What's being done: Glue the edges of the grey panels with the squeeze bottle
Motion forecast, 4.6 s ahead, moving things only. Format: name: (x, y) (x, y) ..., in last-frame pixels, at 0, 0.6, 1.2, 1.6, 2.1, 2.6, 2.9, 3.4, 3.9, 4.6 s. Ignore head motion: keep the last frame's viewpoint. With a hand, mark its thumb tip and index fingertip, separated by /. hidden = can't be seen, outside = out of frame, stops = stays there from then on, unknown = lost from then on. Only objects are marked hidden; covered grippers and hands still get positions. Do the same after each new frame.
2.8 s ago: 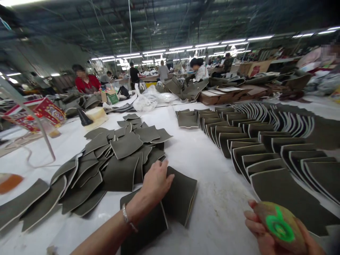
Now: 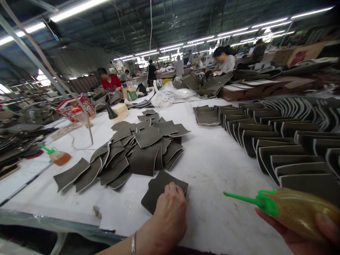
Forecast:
squeeze glue bottle with green nozzle: hidden hidden (229, 196) (231, 195) (235, 194) (233, 204) (230, 211) (230, 217) (229, 222) (230, 225)
pair of grey panels: (164, 193) (172, 190) stops
left hand: (174, 210)/(178, 197) (186, 185)/(191, 183) (186, 189)/(191, 187) (187, 191)/(195, 187) (185, 194)/(195, 186) (186, 194)/(195, 185) (185, 193)/(194, 183) stops

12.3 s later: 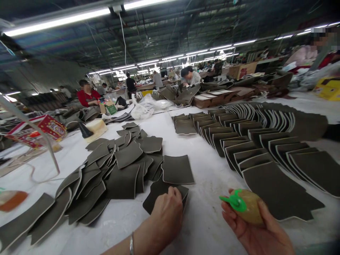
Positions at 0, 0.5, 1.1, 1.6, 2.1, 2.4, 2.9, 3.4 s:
squeeze glue bottle with green nozzle: (246, 207) (248, 201) (213, 200) (212, 197) (216, 198) (218, 195) (218, 210) (219, 213)
right hand: (254, 198)/(240, 192) (244, 201)/(243, 180) (206, 200)/(210, 182) (204, 200)/(211, 182) (209, 199)/(215, 183) (211, 197)/(216, 182) (211, 205)/(215, 192) (213, 217)/(215, 200)

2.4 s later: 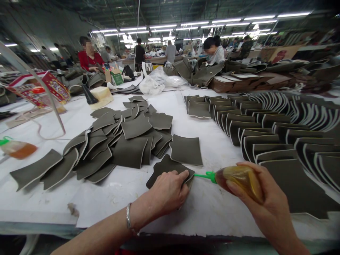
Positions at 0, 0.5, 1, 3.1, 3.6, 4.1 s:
squeeze glue bottle with green nozzle: (237, 181) (235, 194) (236, 198) (237, 198) hidden hidden
right hand: (229, 182)/(237, 169) (229, 189)/(232, 177) (228, 200)/(231, 185) (235, 195)/(236, 182) unknown

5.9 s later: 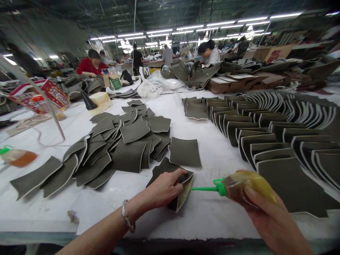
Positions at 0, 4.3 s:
left hand: (178, 184)/(189, 177) (185, 124)/(189, 126)

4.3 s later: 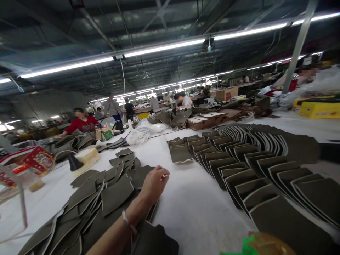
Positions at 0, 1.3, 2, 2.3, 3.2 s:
grey panel: (155, 241) hidden outside outside outside
left hand: (166, 177)/(170, 178) (174, 185)/(174, 187) outside outside outside

